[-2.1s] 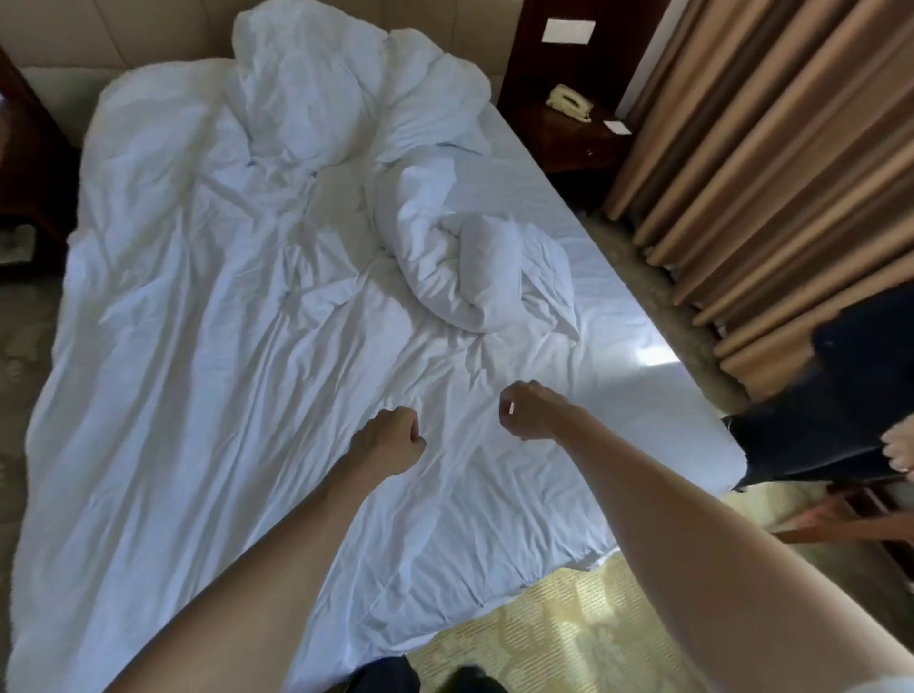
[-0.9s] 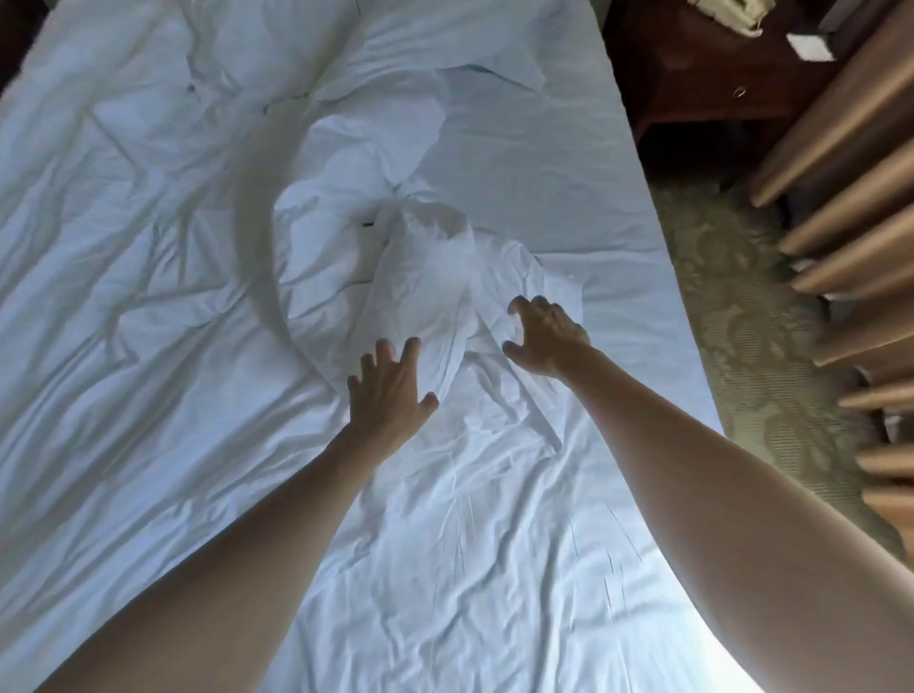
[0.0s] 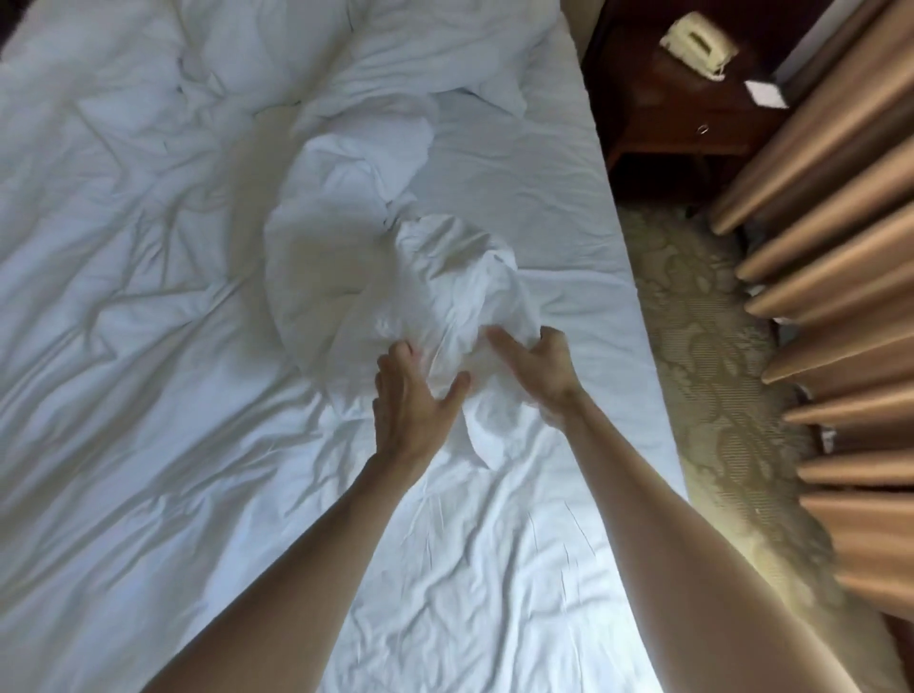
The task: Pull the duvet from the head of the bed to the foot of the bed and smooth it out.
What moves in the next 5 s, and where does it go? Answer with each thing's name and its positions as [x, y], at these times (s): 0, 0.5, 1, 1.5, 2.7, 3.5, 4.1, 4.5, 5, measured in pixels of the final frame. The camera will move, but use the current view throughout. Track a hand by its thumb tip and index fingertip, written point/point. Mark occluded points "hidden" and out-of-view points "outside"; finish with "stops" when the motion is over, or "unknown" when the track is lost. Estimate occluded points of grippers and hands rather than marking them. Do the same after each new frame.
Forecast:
white duvet: [271, 300] [308, 268] [295, 286] [276, 310] [308, 340] [418, 398] [467, 436] [470, 402] [481, 316]
left hand: [468, 376]/[420, 364] [566, 373]/[506, 289] outside/[913, 412] [780, 628]/[766, 578] outside/[758, 652] outside outside outside outside
right hand: [490, 331]/[491, 340] [815, 521]/[826, 500] outside outside outside outside outside outside outside

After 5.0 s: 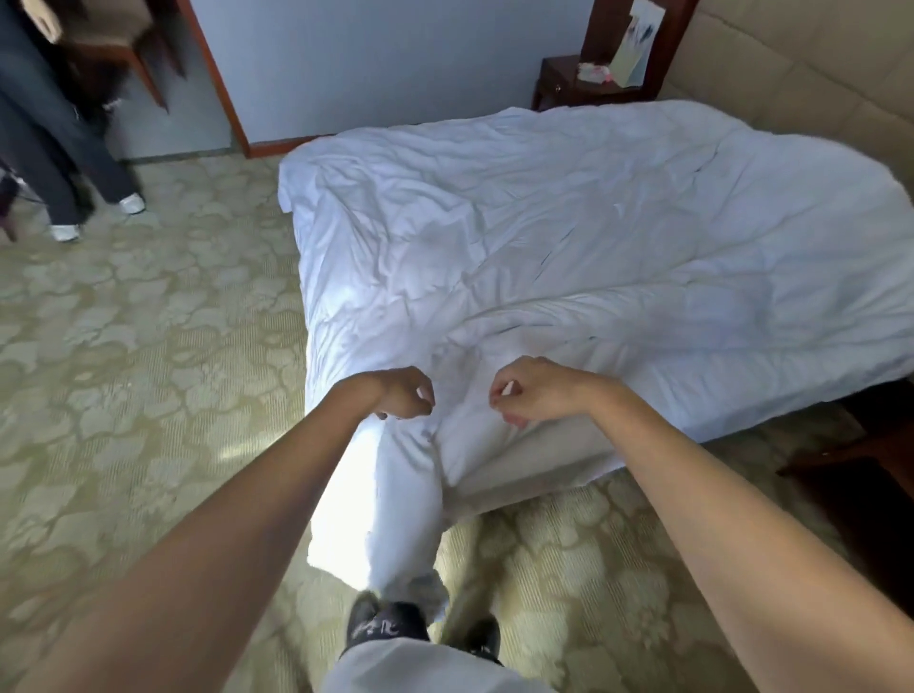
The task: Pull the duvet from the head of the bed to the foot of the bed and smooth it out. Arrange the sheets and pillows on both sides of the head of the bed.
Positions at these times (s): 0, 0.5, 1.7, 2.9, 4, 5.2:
white duvet: [557, 272] [557, 272] [547, 247] [785, 282] [630, 236] [630, 236]
left hand: [425, 408]/[433, 412] [497, 357]/[503, 363] [539, 326]/[523, 306] [770, 440]/[699, 452] outside outside
right hand: [488, 399]/[493, 405] [565, 337]/[566, 344] [578, 317]/[555, 302] [798, 399]/[814, 400] outside outside

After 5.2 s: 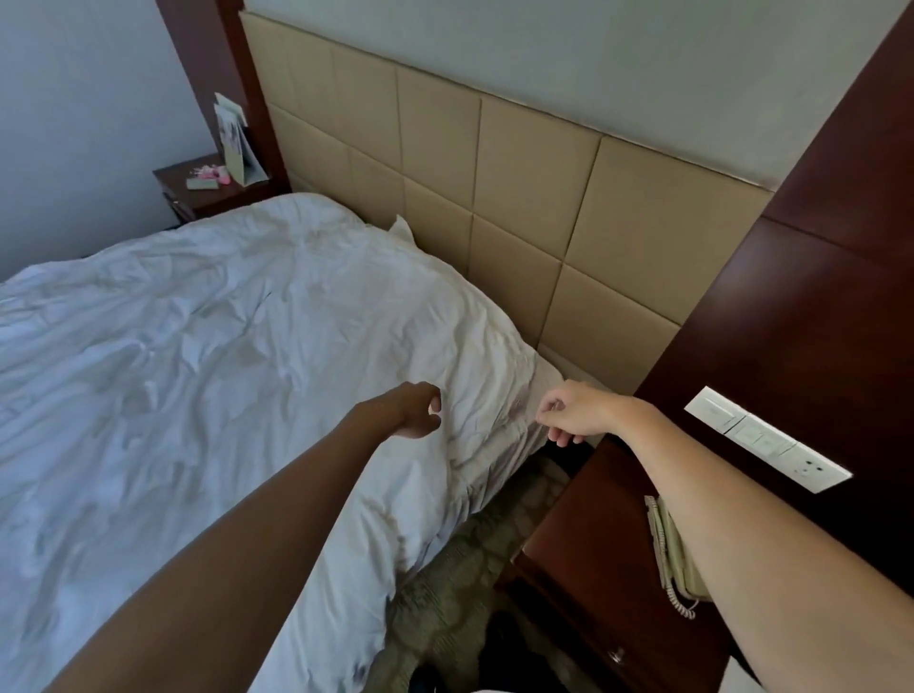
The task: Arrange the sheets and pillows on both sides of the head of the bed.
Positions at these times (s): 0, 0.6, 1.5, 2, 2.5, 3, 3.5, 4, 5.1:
white duvet: [214, 386] [214, 386] [381, 346] [469, 302] [451, 315] [367, 281] [367, 281] [367, 281] [431, 346]
left hand: [438, 415]/[437, 409] [468, 382]/[468, 367] [498, 416]/[467, 387] [592, 340]/[589, 353] [574, 377]/[567, 383] [513, 316]/[507, 320] [450, 312]/[448, 317] [494, 352]/[489, 347] [547, 407]/[520, 379]
right hand: [540, 413]/[540, 422] [540, 374]/[542, 382] [493, 375]/[505, 381] [603, 298]/[607, 295] [601, 364]/[600, 366] [540, 313]/[537, 321] [473, 297]/[472, 305] [518, 338]/[515, 339] [524, 376]/[533, 374]

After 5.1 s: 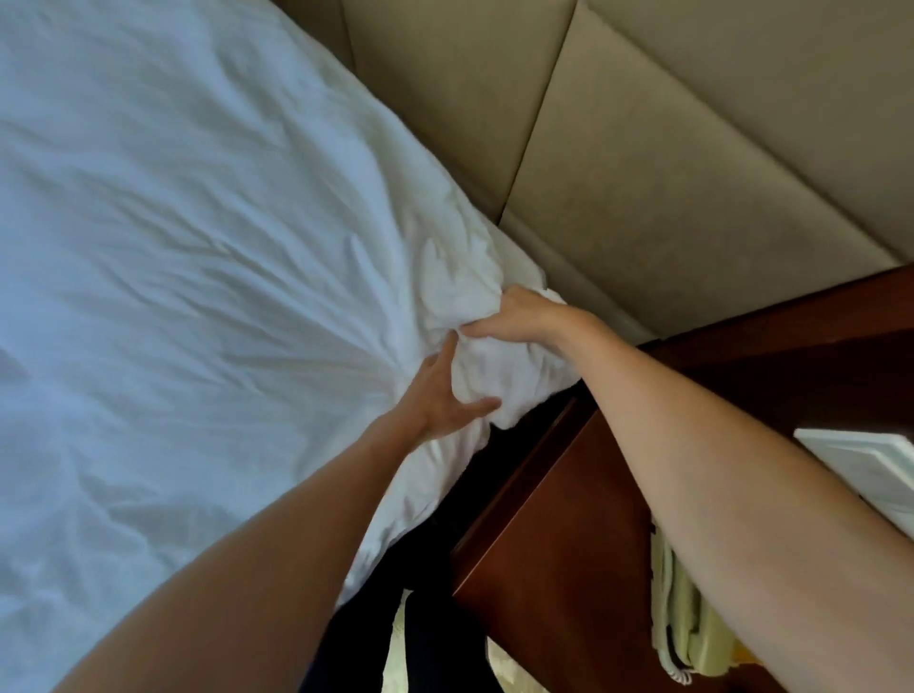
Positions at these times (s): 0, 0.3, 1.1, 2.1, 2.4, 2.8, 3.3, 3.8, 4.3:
white duvet: [186, 314] outside hidden hidden hidden hidden hidden hidden hidden
left hand: [503, 400]/[454, 321] [477, 350]/[411, 314] unknown
right hand: [459, 326]/[484, 299] [355, 224]/[386, 227] unknown

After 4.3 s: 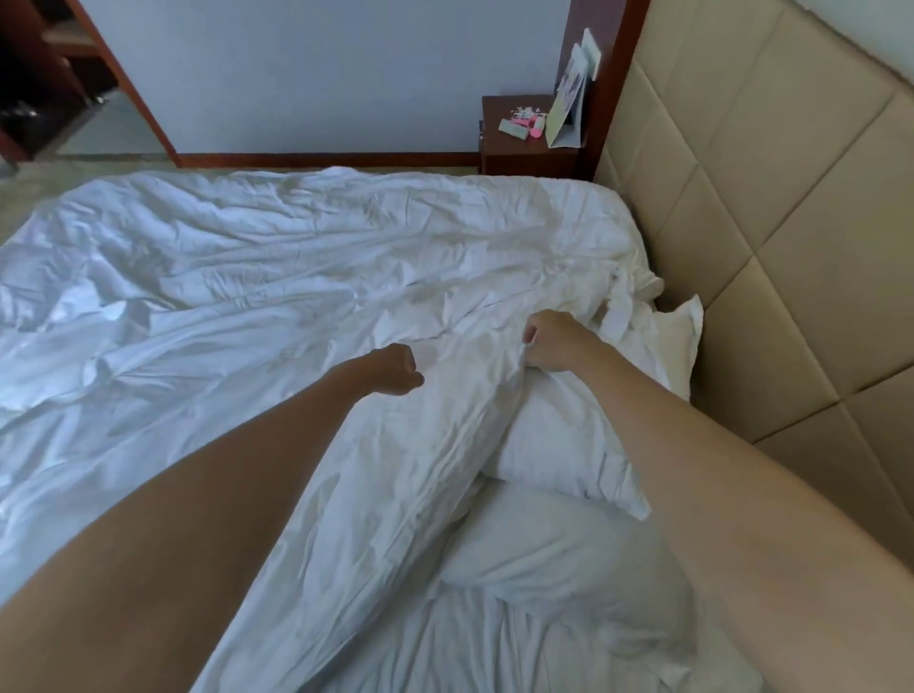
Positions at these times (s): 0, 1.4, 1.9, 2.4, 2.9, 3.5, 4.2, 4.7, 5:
white duvet: [271, 314] [174, 546] outside outside outside outside outside outside outside
left hand: [419, 377]/[410, 370] outside/[236, 681] outside outside outside outside outside outside outside
right hand: [529, 353]/[527, 347] [283, 661]/[277, 656] [57, 604]/[61, 589] outside outside outside outside outside outside

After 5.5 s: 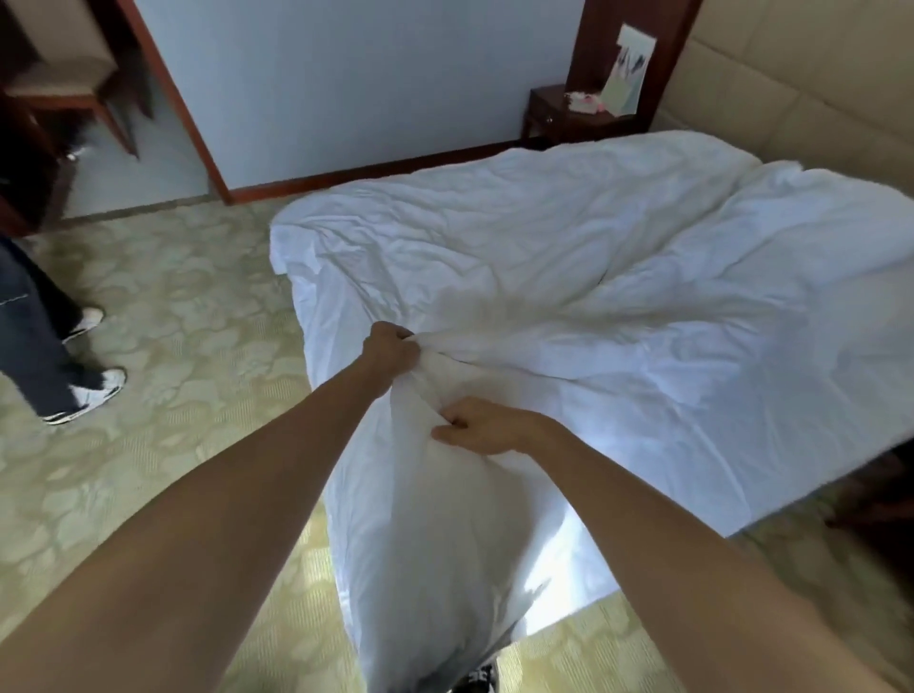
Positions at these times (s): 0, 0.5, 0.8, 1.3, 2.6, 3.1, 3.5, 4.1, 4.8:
white duvet: [571, 300] [497, 291] [423, 273] [366, 257] [398, 165] [335, 156] [500, 264] stops
left hand: [410, 355]/[416, 349] [372, 365]/[375, 387] [333, 382]/[341, 378] [385, 367]/[407, 366] [366, 301]/[367, 304] [288, 244]/[292, 245] [246, 186]/[244, 182] [273, 62]/[268, 65] outside/[383, 7]
right hand: [433, 427]/[456, 447] [367, 379]/[361, 393] [341, 337]/[338, 350] [357, 350]/[423, 366] [326, 281]/[342, 297] [242, 238]/[239, 247] [228, 191]/[223, 198] [268, 65]/[269, 84] [386, 12]/[387, 29]

